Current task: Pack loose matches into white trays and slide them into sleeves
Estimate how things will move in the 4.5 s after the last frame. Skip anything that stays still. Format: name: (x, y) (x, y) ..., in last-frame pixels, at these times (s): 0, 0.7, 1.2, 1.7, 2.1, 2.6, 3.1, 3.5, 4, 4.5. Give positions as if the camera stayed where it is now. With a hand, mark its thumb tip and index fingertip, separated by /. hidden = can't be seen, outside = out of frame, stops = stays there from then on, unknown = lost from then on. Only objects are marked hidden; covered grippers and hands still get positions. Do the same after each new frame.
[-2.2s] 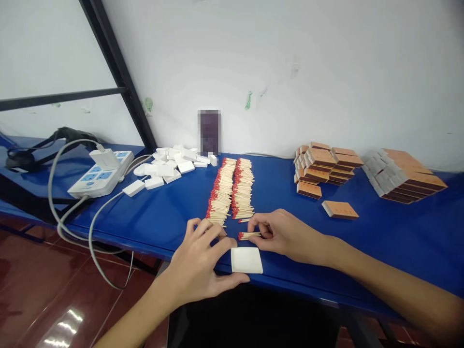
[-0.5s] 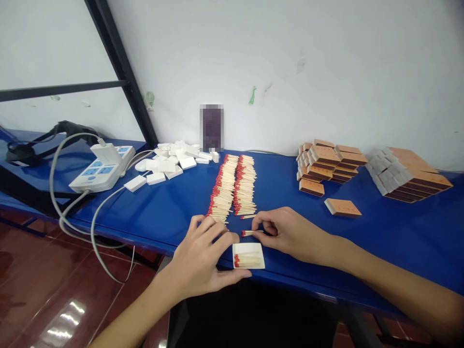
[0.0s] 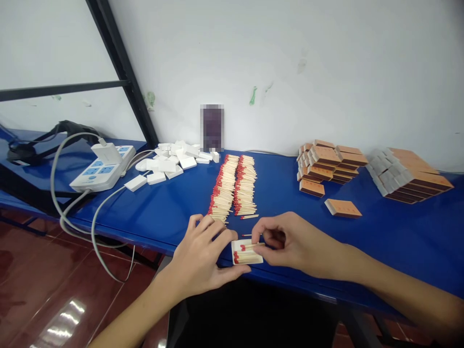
white matchbox tray: (246, 251) (246, 249) (244, 243) (243, 240) (242, 241) (242, 242) (242, 243) (243, 244) (248, 249) (249, 253)
bunch of red-tipped matches: (249, 247) (243, 247) (244, 243) (243, 241) (241, 244) (242, 248) (243, 248) (243, 249) (248, 254) (248, 257)
left hand: (249, 265)/(236, 242) (247, 260)/(234, 243) (243, 252)/(234, 237) (243, 249)/(232, 233) (246, 251)/(233, 235) (246, 253)/(231, 235) (247, 255)/(234, 237) (247, 253)/(235, 237) (250, 262)/(236, 240) (250, 264)/(238, 240)
right hand: (254, 248)/(258, 251) (259, 233)/(258, 234) (262, 236)/(261, 239) (259, 233)/(259, 237) (252, 244)/(247, 241) (252, 239)/(248, 241) (251, 239)/(256, 245) (251, 242)/(253, 247) (259, 224)/(253, 226) (253, 220)/(254, 225)

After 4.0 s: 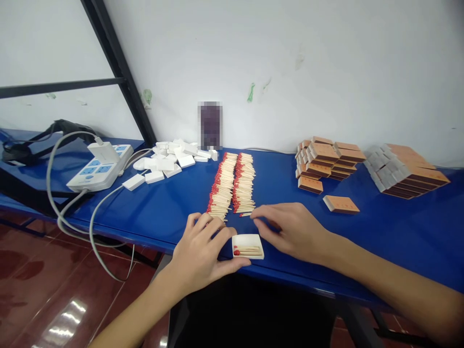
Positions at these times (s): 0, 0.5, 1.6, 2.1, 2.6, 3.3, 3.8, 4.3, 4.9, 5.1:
white matchbox tray: (247, 246) (248, 250) (248, 250) (249, 255) (252, 264) stops
bunch of red-tipped matches: (246, 251) (247, 254) (247, 255) (248, 260) (251, 269) stops
left hand: (249, 259)/(235, 238) (249, 260)/(237, 237) (249, 260)/(237, 237) (250, 267)/(236, 242) (254, 280)/(242, 248) stops
right hand: (257, 221)/(252, 223) (252, 217)/(253, 222) (252, 219)/(250, 221) (252, 214)/(249, 215) (253, 219)/(252, 226) (252, 212)/(247, 214) (253, 216)/(246, 215) (252, 215)/(242, 213) (253, 215)/(244, 215) (252, 217)/(246, 220)

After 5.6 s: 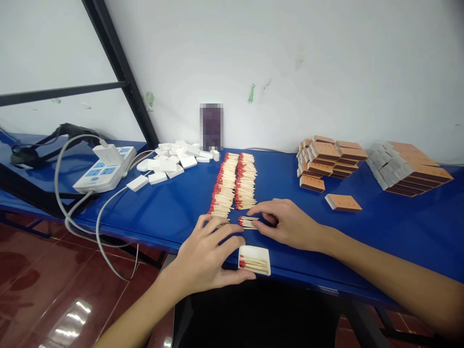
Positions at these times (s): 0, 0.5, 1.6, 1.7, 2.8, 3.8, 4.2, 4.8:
left hand: (256, 275)/(243, 247) (252, 266)/(240, 243) (252, 265)/(240, 242) (251, 265)/(241, 242) (252, 266)/(241, 243) (253, 267)/(241, 243) (251, 264)/(240, 242) (252, 270)/(240, 246)
right hand: (254, 221)/(248, 218) (252, 221)/(246, 214) (251, 217)/(249, 215) (251, 216)/(249, 216) (253, 212)/(247, 216) (254, 219)/(241, 219) (254, 222)/(244, 216) (250, 229)/(251, 228)

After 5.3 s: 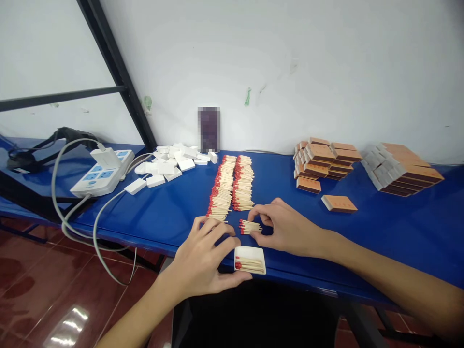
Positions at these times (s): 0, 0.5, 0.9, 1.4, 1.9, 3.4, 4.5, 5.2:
bunch of red-tipped matches: (250, 227) (251, 229) (251, 229) (251, 223) (247, 250) stops
right hand: (252, 232)/(252, 228) (256, 232)/(258, 232) (255, 231)/(257, 233) (256, 226)/(259, 228) (251, 251)/(253, 252) (254, 223)/(259, 229) (256, 232)/(258, 233) (256, 228)/(261, 232)

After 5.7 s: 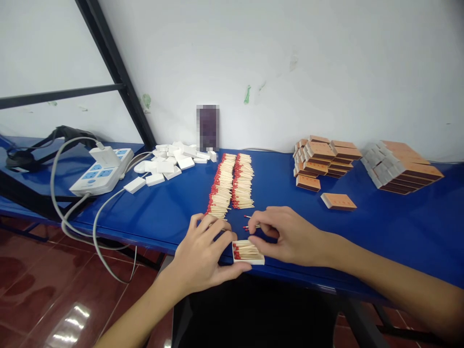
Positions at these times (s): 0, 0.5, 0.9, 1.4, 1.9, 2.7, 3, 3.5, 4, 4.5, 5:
small bunch of red-tipped matches: (250, 227) (251, 229) (252, 227) (253, 228) (247, 247) hidden hidden hidden hidden hidden hidden
right hand: (251, 237)/(254, 237) (260, 228)/(263, 230) (261, 228)/(264, 231) (262, 228)/(262, 230) (258, 246)/(259, 247) (247, 256)/(250, 258) (250, 254)/(251, 259) (252, 235)/(258, 241) (251, 210)/(250, 212) (253, 215)/(253, 219) (251, 215)/(250, 216)

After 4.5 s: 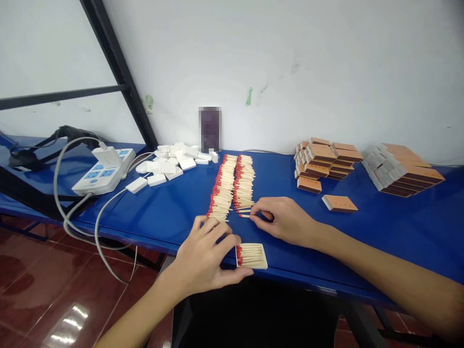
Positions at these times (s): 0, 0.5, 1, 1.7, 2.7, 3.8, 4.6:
right hand: (255, 216)/(254, 220) (252, 216)/(251, 217) (252, 215)/(249, 216) (253, 213)/(245, 209) (253, 215)/(248, 214) (253, 214)/(244, 211) (253, 211)/(244, 208)

